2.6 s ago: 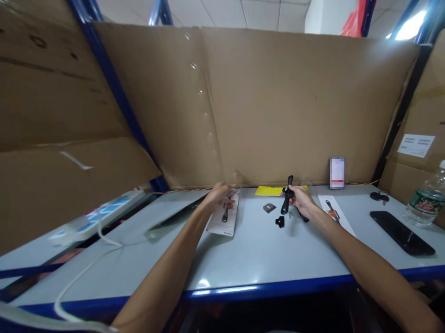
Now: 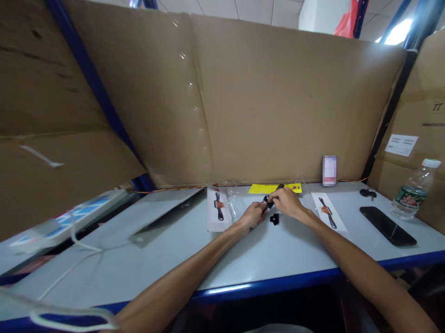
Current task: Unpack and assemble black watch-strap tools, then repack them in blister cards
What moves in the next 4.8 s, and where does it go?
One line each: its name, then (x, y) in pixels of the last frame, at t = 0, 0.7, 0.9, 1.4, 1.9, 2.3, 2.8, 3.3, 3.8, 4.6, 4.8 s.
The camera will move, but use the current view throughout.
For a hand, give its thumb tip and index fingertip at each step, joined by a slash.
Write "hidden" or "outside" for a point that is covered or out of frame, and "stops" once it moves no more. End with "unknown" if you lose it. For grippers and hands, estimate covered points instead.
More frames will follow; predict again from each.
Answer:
right hand: (276, 200)/(266, 201) (278, 198)/(267, 199) (277, 200)/(265, 202) (279, 198)/(267, 197) (278, 199)/(266, 200) (278, 198)/(264, 197) (272, 201)/(268, 199) (278, 203)/(272, 205) (279, 199)/(276, 196) (284, 185)/(279, 185) (282, 197)/(275, 193)

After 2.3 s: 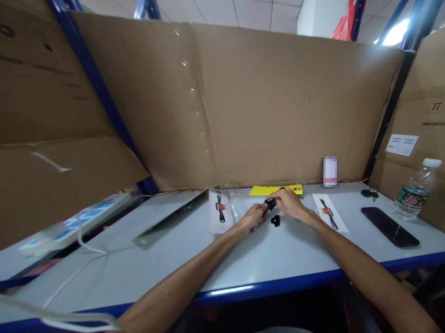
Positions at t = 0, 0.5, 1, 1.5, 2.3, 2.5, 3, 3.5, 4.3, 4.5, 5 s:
black two-handled spokeshave: (270, 203) (270, 205) (272, 207) (273, 204) (274, 199) (274, 198) (296, 176) (319, 176) (324, 198) stops
square steel blade: hidden hidden hidden (273, 204) (273, 201) (270, 203) (265, 207) stops
yellow-backed product card: (172, 216) (172, 216) (172, 216) (172, 216) (172, 216) (172, 216) (172, 216) (172, 216) (172, 216) (172, 216) (182, 206)
clear plastic blister shell: (172, 220) (172, 220) (172, 220) (172, 220) (172, 220) (172, 220) (172, 220) (172, 220) (172, 220) (172, 220) (182, 209)
left hand: (270, 203)/(267, 213) (272, 203)/(267, 216) (270, 208)/(270, 216) (268, 204)/(267, 218) (268, 203)/(265, 213) (268, 202)/(263, 208) (258, 191)/(257, 191) (266, 204)/(264, 209) (267, 206)/(266, 209) (248, 191)/(248, 190) (199, 200)/(191, 199)
right hand: (279, 200)/(265, 199) (273, 203)/(269, 201) (279, 205)/(273, 206) (280, 200)/(277, 197) (285, 186)/(280, 187) (283, 198)/(276, 195) (304, 184)/(302, 184) (327, 182)/(327, 181) (321, 200)/(324, 198) (322, 197)/(325, 199) (316, 188)/(319, 191)

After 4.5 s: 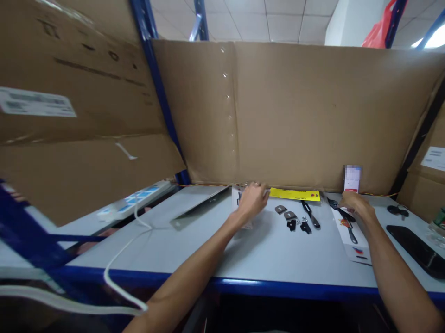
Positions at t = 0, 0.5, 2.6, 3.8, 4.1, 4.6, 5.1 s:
clear plastic blister shell: (256, 201) (256, 201) (326, 187) (326, 206) stops
yellow-backed product card: (202, 205) (208, 200) hidden hidden (255, 185) (267, 189) (262, 195)
clear plastic blister shell: (202, 209) (208, 202) hidden hidden (255, 186) (267, 191) (262, 192)
left hand: (267, 192)/(266, 192) (221, 196)/(215, 195) unknown
right hand: (340, 207)/(344, 210) (335, 197)/(337, 200) (334, 205)/(322, 194) (345, 218)/(333, 218) (303, 202)/(296, 207) (277, 208)/(277, 220) (278, 208)/(279, 219)

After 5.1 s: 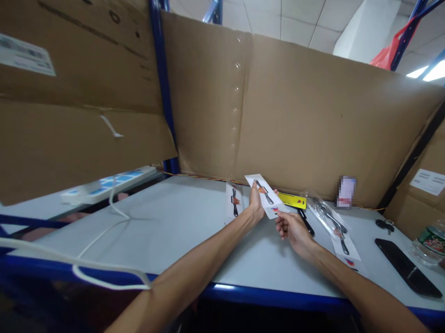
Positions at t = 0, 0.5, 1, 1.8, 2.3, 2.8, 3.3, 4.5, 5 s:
yellow-backed product card: (266, 195) (264, 194) (260, 193) (261, 198) (262, 197) (259, 197) (259, 197) (308, 179) (292, 189)
clear plastic blister shell: (264, 192) (260, 191) (258, 191) (260, 196) (260, 195) (257, 195) (257, 194) (215, 181) (239, 184)
black two-handled spokeshave: hidden hidden hidden hidden hidden hidden hidden (217, 184) (239, 187)
left hand: (257, 182)/(271, 183) (255, 180)/(269, 182) (250, 178)/(265, 180) (252, 183)/(267, 184) (250, 181)/(265, 184) (246, 179)/(263, 182) (246, 177)/(264, 180) (201, 176)/(212, 177) (230, 175)/(240, 174)
right hand: (277, 211)/(277, 221) (275, 210)/(275, 223) (274, 212)/(273, 226) (274, 217)/(277, 227) (273, 217)/(276, 225) (273, 217)/(276, 225) (274, 218)/(276, 224) (348, 183)/(352, 189) (312, 194)/(311, 201)

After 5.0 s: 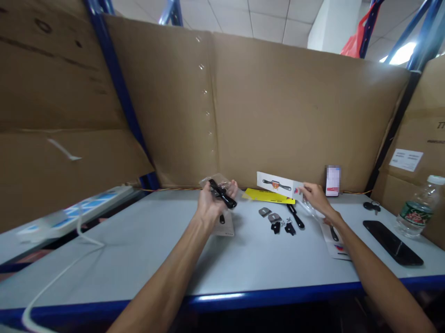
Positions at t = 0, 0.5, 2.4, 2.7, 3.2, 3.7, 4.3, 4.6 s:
yellow-backed product card: (280, 186) (271, 199) (263, 197) stops
clear plastic blister shell: (220, 190) hidden hidden (236, 211) stops
black two-handled spokeshave: (222, 193) hidden (285, 203) (283, 201) (282, 200) (276, 199) (279, 205) (279, 205)
white blister pack with tool picture: (223, 219) (223, 219) hidden (217, 211) stops
right hand: (298, 188)/(298, 196) (298, 200)/(291, 189) (285, 193)/(288, 201) (284, 192)/(285, 199) (279, 196)/(282, 203) (280, 200)/(281, 201) (282, 206)/(277, 206) (284, 206)/(276, 208)

